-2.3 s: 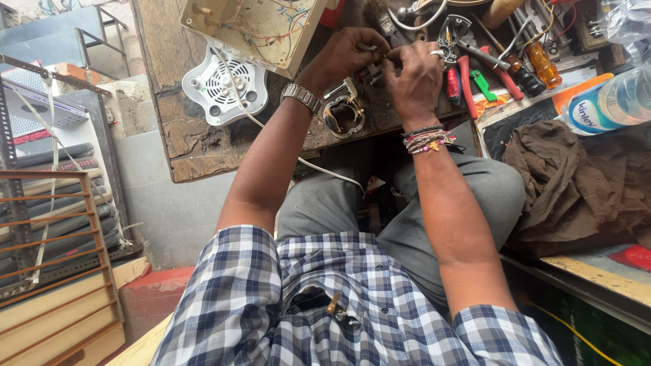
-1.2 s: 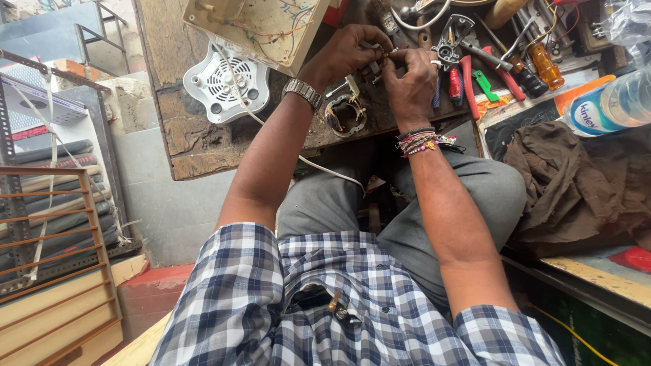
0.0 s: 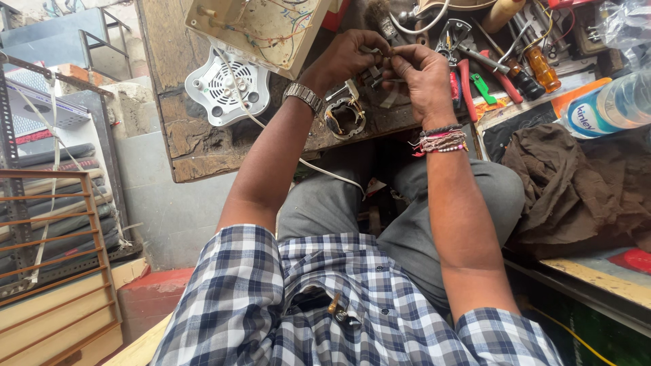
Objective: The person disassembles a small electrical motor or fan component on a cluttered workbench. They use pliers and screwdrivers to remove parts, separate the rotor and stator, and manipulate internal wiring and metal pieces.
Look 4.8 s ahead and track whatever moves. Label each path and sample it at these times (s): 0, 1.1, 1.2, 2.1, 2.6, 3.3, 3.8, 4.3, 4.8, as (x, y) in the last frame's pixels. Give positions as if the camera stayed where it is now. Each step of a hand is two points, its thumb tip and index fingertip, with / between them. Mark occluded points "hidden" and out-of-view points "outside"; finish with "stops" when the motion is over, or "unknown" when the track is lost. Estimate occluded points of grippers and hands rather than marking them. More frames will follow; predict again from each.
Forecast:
right hand: (395, 56)/(391, 53) (395, 105)/(399, 99) (388, 108)/(388, 101) (391, 95)/(396, 90) (391, 69)/(396, 65) (388, 66)/(392, 63) (387, 61)/(390, 60) (384, 63)/(398, 63) (384, 60)/(400, 61)

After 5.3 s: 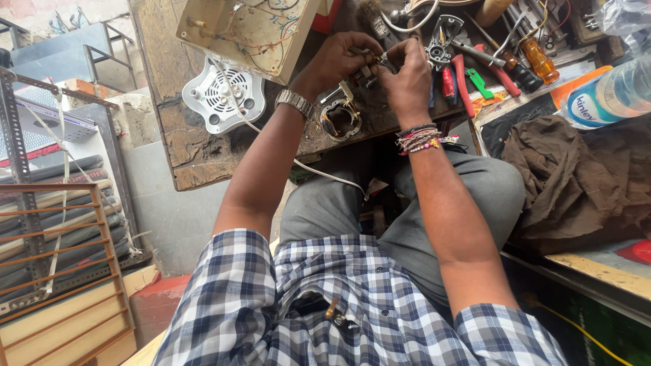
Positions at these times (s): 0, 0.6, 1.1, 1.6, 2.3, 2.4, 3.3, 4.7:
motor rotor assembly with white fan: (364, 73) (353, 64) (336, 54) (339, 51) (356, 54) (360, 50) (368, 34) (376, 32)
cast metal motor end bracket: (441, 45) (441, 45) (441, 45) (441, 45) (441, 45) (441, 45) (405, 57) (407, 28)
left hand: (372, 58)/(381, 52) (360, 91)/(337, 38) (337, 83)/(320, 49) (354, 62)/(309, 17) (368, 28)/(331, 26) (360, 20)/(350, 28) (327, 27)/(347, 34) (340, 27)/(375, 32)
right hand: (376, 67)/(393, 57) (391, 78)/(405, 61) (405, 90)/(420, 79) (415, 91)/(430, 79) (471, 65)/(488, 49) (456, 74)/(475, 50) (405, 83)/(418, 19) (403, 52)/(415, 9)

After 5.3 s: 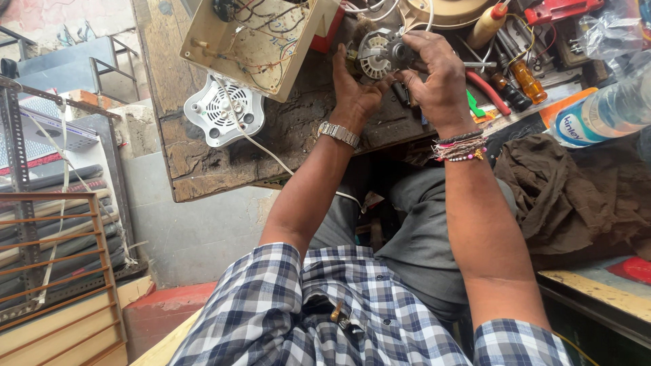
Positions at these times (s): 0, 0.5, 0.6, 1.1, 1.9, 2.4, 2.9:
motor rotor assembly with white fan: (372, 55) (348, 62) (346, 61) (349, 66) (349, 66) (353, 64) (353, 69)
cast metal motor end bracket: (400, 53) (437, 57) (440, 58) (456, 58) stops
left hand: (339, 47)/(367, 54) (314, 51)/(345, 62) (314, 51)/(343, 64) (316, 53)/(341, 65) (317, 49)/(347, 62) (321, 47)/(347, 60) (322, 49)/(341, 64)
right hand: (397, 72)/(402, 36) (444, 64)/(447, 51) (428, 67)/(424, 64) (392, 89)/(392, 89) (385, 91)/(388, 92) (377, 54)/(388, 43) (372, 67)/(368, 58)

